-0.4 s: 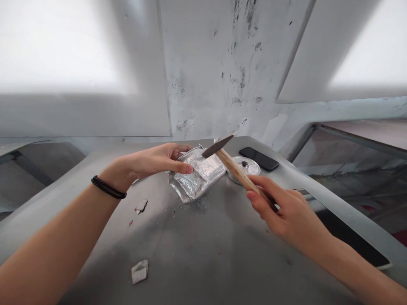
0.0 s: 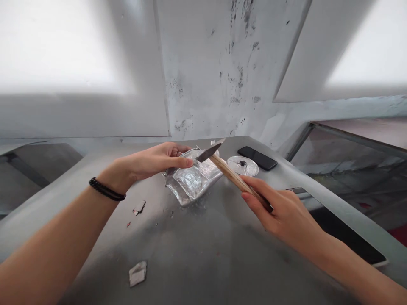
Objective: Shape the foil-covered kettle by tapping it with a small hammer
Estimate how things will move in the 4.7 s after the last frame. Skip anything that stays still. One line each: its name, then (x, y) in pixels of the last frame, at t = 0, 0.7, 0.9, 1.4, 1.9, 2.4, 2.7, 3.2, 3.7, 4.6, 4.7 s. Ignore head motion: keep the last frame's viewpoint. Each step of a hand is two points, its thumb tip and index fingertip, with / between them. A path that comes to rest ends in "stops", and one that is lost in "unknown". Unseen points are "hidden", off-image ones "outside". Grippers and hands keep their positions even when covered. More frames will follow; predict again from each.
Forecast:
small wooden-handled hammer: (239, 182) (237, 182) (235, 183) (235, 183) (247, 181) (246, 175) (243, 175) (233, 180) (242, 175) (236, 181) (244, 178)
left hand: (199, 167)/(206, 162) (198, 167)/(201, 165) (199, 165)/(200, 167) (198, 164)/(197, 168) (192, 171)/(196, 169) (194, 139)/(190, 158) (198, 145)/(201, 157) (198, 148)/(202, 158) (201, 149)/(202, 159) unknown
right hand: (247, 196)/(238, 183) (250, 197)/(238, 178) (249, 198)/(239, 180) (251, 198)/(238, 179) (258, 200)/(244, 176) (260, 195)/(245, 166) (254, 193)/(240, 164) (255, 198)/(235, 170) (261, 197)/(244, 164) (248, 195)/(231, 168) (248, 186)/(235, 167)

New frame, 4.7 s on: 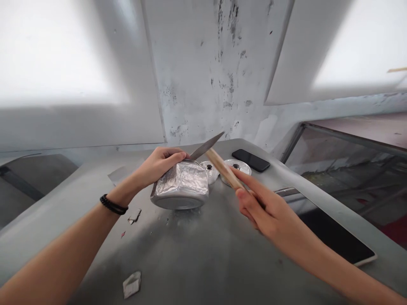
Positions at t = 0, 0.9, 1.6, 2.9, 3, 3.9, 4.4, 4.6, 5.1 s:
foil-covered metal kettle: (181, 186) (183, 186) (184, 188) (185, 187) (185, 187) (186, 185) (185, 177) (182, 177) (176, 196)
small wooden-handled hammer: (234, 183) (228, 191) (229, 199) (231, 196) (231, 195) (246, 183) (246, 181) (242, 184) (237, 182)
left hand: (188, 155)/(193, 163) (187, 153)/(191, 161) (187, 153)/(191, 162) (186, 153)/(191, 163) (186, 152)/(191, 162) (186, 152)/(192, 163) (183, 149)/(189, 156) (181, 149)/(188, 157) (189, 155)/(188, 171)
right hand: (236, 190)/(226, 172) (229, 191)/(226, 210) (227, 191)/(220, 204) (231, 190)/(224, 198) (228, 192)/(225, 205) (242, 183)/(231, 190) (245, 179)/(233, 185) (240, 183)/(229, 189) (237, 196)/(234, 197)

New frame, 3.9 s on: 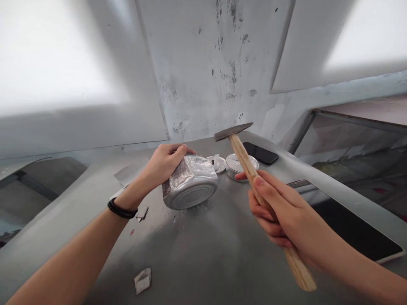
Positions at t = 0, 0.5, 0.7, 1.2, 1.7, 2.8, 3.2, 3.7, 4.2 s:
foil-covered metal kettle: (190, 182) (189, 174) (186, 174) (180, 193) (184, 198) stops
small wooden-handled hammer: (253, 178) (253, 176) (248, 179) (243, 176) (236, 183) (231, 186) (238, 184) (255, 171) (250, 175)
left hand: (188, 148)/(195, 159) (185, 145)/(192, 152) (183, 145)/(190, 153) (192, 151)/(191, 168) (197, 155)/(191, 177) (195, 156)/(187, 178) (197, 157)/(189, 178) (197, 155)/(196, 174) (197, 157)/(194, 175)
right hand: (248, 178)/(237, 185) (252, 174)/(240, 179) (247, 178)/(235, 184) (243, 191)/(241, 192) (245, 196)/(235, 187) (242, 203)/(229, 192) (245, 197)/(233, 185) (255, 178)/(239, 179) (245, 187)/(236, 195)

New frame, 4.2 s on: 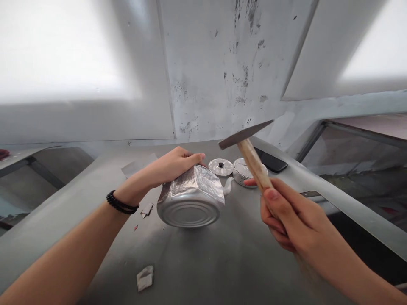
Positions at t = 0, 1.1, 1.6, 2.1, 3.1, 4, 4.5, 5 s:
foil-covered metal kettle: (191, 197) (189, 198) (189, 199) (189, 195) (169, 218) (199, 171) (213, 157) (216, 166)
small wooden-handled hammer: (263, 180) (243, 192) (246, 189) (250, 184) (239, 197) (259, 170) (254, 183) (254, 184)
left hand: (208, 157)/(202, 175) (209, 155)/(193, 177) (209, 156)/(194, 176) (209, 156)/(200, 174) (207, 169)/(195, 187) (206, 154)/(207, 161) (218, 157)/(216, 150) (216, 146)/(217, 151)
right hand: (258, 192)/(245, 199) (245, 199)/(240, 211) (249, 194)/(244, 210) (252, 190)/(243, 201) (247, 210)/(237, 206) (263, 175)/(247, 178) (255, 177)/(238, 184) (253, 178)/(238, 188)

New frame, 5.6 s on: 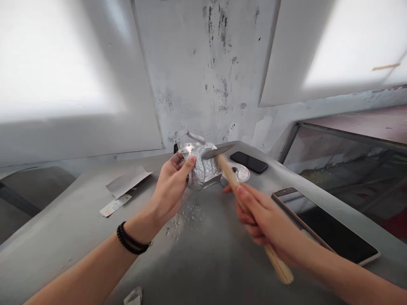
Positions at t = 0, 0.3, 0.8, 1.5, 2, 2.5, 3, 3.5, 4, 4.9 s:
foil-covered metal kettle: (201, 165) (199, 159) (201, 172) (183, 227) (189, 224) (189, 223) (174, 232) (172, 235) stops
small wooden-handled hammer: (237, 189) (251, 185) (236, 189) (240, 186) (234, 198) (246, 183) (238, 206) (243, 211) (245, 223) (228, 214)
left hand: (199, 155)/(197, 156) (200, 155)/(195, 156) (195, 151)/(195, 161) (199, 192)/(192, 210) (203, 179)/(188, 195) (201, 178)/(183, 191) (204, 189)/(178, 199) (204, 193)/(172, 191) (203, 192)/(174, 194) (206, 187)/(175, 193)
right hand: (237, 183)/(227, 191) (246, 179)/(233, 186) (236, 187)/(223, 196) (241, 202)/(240, 202) (242, 207)/(260, 218) (252, 192)/(260, 204) (243, 210)/(253, 213) (246, 218)/(252, 212) (244, 227)/(249, 220) (235, 220)/(241, 221)

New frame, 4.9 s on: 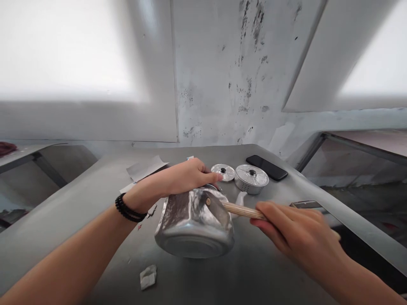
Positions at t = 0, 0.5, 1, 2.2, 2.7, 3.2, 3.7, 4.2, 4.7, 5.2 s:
foil-covered metal kettle: (194, 223) (194, 222) (195, 219) (196, 219) (195, 219) (195, 220) (196, 208) (197, 191) (189, 203) (195, 201)
small wooden-handled hammer: (248, 212) (245, 211) (268, 205) (262, 202) (246, 208) (253, 205) (283, 178) (249, 196) (259, 204) (274, 207)
left hand: (229, 182)/(197, 183) (223, 184)/(194, 181) (222, 176)/(196, 186) (223, 178)/(198, 185) (224, 174)/(197, 184) (223, 175)/(197, 187) (220, 169)/(207, 185) (212, 159)/(206, 159) (216, 170)/(206, 177) (220, 169)/(212, 176)
right hand: (257, 219)/(260, 221) (249, 218)/(264, 235) (265, 218)/(272, 235) (262, 213)/(276, 233) (254, 215)/(272, 231) (260, 210)/(278, 228) (288, 191)/(290, 213) (257, 205)/(273, 220) (266, 212)/(274, 225) (272, 217)/(276, 228)

